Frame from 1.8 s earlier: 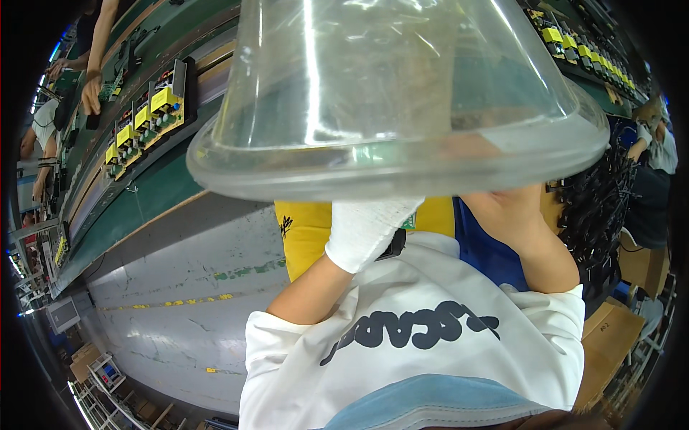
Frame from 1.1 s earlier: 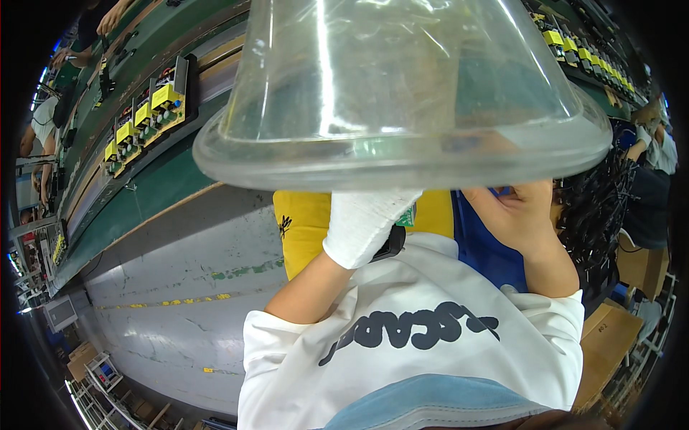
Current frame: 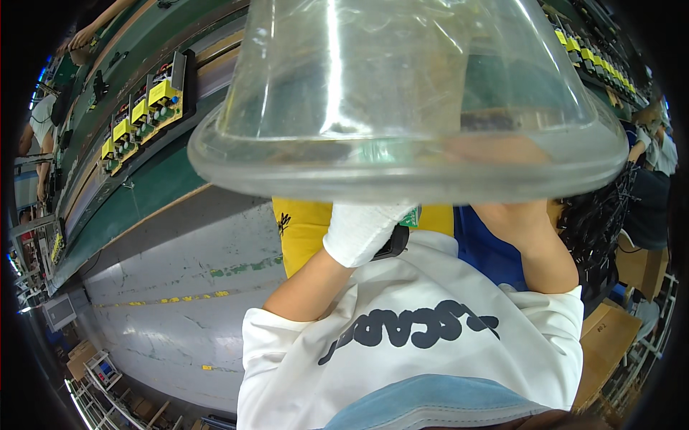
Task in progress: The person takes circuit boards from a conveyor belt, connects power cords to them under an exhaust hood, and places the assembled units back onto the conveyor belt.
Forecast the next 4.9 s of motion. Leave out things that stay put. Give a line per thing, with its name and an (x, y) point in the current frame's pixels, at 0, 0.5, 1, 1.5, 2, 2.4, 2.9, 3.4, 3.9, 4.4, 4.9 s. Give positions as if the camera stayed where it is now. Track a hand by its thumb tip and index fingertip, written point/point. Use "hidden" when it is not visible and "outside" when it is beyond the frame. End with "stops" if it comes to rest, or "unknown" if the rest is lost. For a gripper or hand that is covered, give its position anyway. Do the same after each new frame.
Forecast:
green circuit board with yellow transformer: (390, 183) (388, 182) (368, 194) (305, 236) hidden hidden outside outside stops
green circuit board with yellow transformer: (164, 95) (164, 95) (164, 95) (164, 95) (164, 95) (164, 95) (164, 95) (165, 94) (394, 253) (383, 197) (383, 216)
bundled black power cord: hidden hidden hidden hidden (47, 147) (80, 88) (122, 39) (159, 9) stops
thin silver solder wire: hidden hidden (468, 196) hidden hidden hidden hidden hidden hidden hidden (576, 119)
left hand: (422, 180)/(407, 153) (418, 185)/(406, 158) (406, 194)/(388, 168) (341, 239)/(321, 179) unknown
right hand: (453, 159)/(453, 149) (464, 167)/(459, 158) (459, 213)/(459, 205) (423, 195)/(422, 217) (425, 195)/(422, 202) (423, 195)/(427, 203) (425, 195)/(430, 201) (418, 202)/(419, 207) (415, 242)/(389, 221) (417, 229)/(411, 172) (572, 129)/(578, 128)

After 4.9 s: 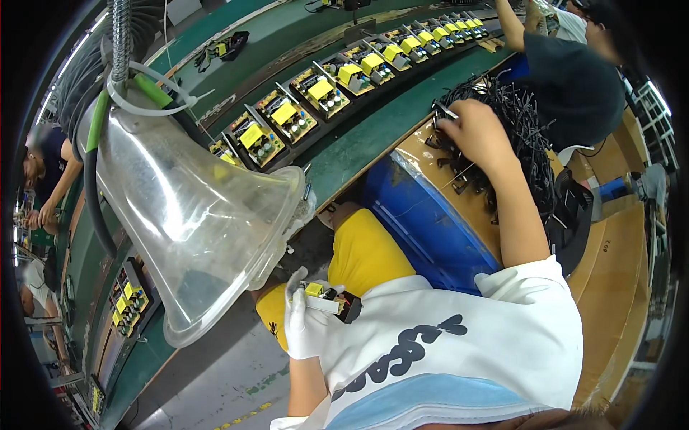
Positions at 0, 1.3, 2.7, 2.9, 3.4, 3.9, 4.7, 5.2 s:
green circuit board with yellow transformer: (327, 298) (331, 294) (319, 299) (324, 295) (322, 289) (327, 295) (322, 307) (296, 288)
bundled black power cord: (444, 127) (515, 94) (375, 268) hidden hidden hidden hidden hidden
thin silver solder wire: (446, 110) (487, 134) hidden hidden hidden hidden hidden hidden
left hand: (299, 291)/(300, 270) (332, 300)/(318, 274) (311, 310)/(300, 274) (312, 311)/(306, 274) (323, 311)/(309, 270) (325, 313)/(311, 276) (313, 308)/(333, 273) (322, 285)/(310, 255)
right hand: (446, 123)/(453, 116) (534, 66)/(527, 60) (351, 279)/(346, 275) (349, 289)/(341, 282) (355, 301)/(343, 292) (351, 295)/(342, 288) (343, 285)/(347, 286) (352, 235)/(346, 244)

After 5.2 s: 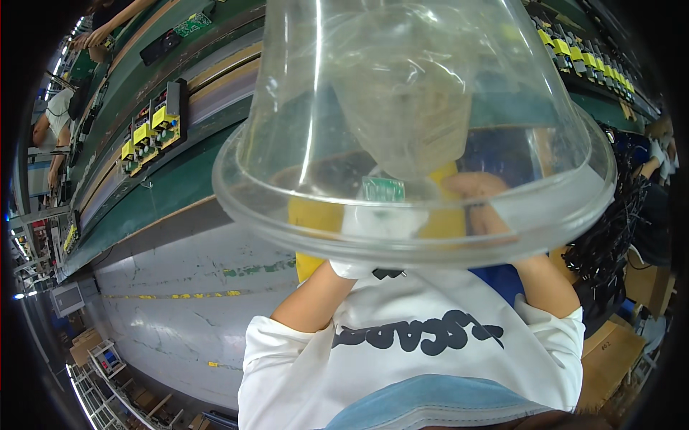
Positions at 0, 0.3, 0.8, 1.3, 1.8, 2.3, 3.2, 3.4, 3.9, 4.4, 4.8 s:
green circuit board with yellow transformer: (383, 202) (394, 194) (395, 191) (399, 195) (397, 192) (398, 192) (399, 190) (398, 191) (346, 221) hidden outside
bundled black power cord: hidden hidden hidden hidden hidden hidden hidden hidden hidden (119, 62) (157, 31)
thin silver solder wire: hidden hidden hidden (441, 178) (453, 181) (443, 178) (444, 176) (448, 176) (459, 212) hidden hidden
left hand: (418, 215)/(413, 174) (430, 207)/(425, 176) (428, 205)/(424, 187) (423, 204)/(420, 186) (426, 203)/(421, 184) (429, 205)/(422, 186) (428, 206)/(419, 187) (426, 209)/(415, 188) (386, 228)/(378, 203) unknown
right hand: (470, 181)/(451, 185) (480, 191)/(472, 193) (457, 192)/(463, 185) (454, 190)/(452, 176) (477, 193)/(474, 180) (467, 194)/(464, 177) (466, 190)/(459, 174) (472, 192)/(466, 178) (449, 206)/(447, 200) (424, 231)/(427, 239) (427, 222)/(429, 222)

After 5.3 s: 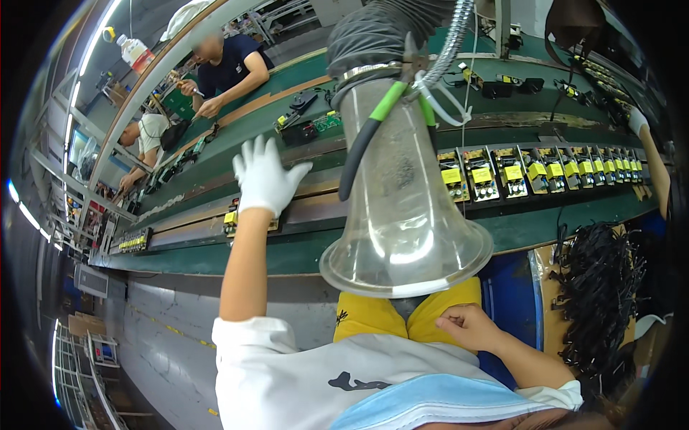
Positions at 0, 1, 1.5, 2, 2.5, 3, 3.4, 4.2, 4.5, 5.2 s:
green circuit board with yellow transformer: (269, 220) (354, 296) (419, 314) (398, 319) (412, 320) (415, 318) (424, 333) (416, 350) (438, 359) (430, 304)
bundled black power cord: hidden hidden (563, 241) (563, 241) (569, 235) (572, 233) (590, 275) hidden hidden hidden
thin silver solder wire: hidden hidden hidden (559, 241) (558, 248) (590, 238) (580, 310) hidden hidden hidden
left hand: (304, 167)/(269, 139) (353, 312)/(340, 279) (411, 326)/(402, 300) (382, 300)/(395, 287) (405, 318)/(411, 295) (407, 323)/(417, 300) (411, 335)/(433, 315) (407, 362)/(425, 327) (435, 368)/(443, 337) (434, 337)/(431, 292)
right hand: (439, 324)/(440, 327) (424, 339)/(421, 308) (427, 333)/(436, 299) (552, 257)/(565, 250) (556, 254)/(567, 243) (581, 243)/(584, 237) (600, 274)/(595, 259) (465, 323)/(463, 319) (454, 312)/(446, 311) (440, 343)/(448, 329)

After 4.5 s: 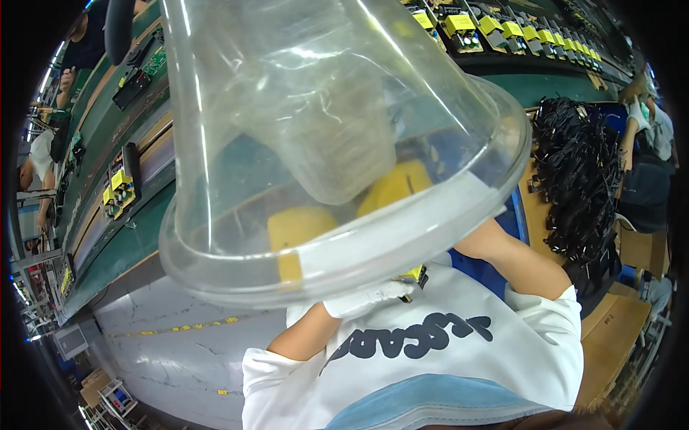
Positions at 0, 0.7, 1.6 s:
green circuit board with yellow transformer: (409, 276) (378, 209) (380, 217)
left hand: (410, 290)/(405, 245) (398, 253)/(374, 192) (395, 260)/(372, 202)
right hand: (417, 215)/(403, 215) (410, 262)/(415, 241) (407, 254)/(411, 243)

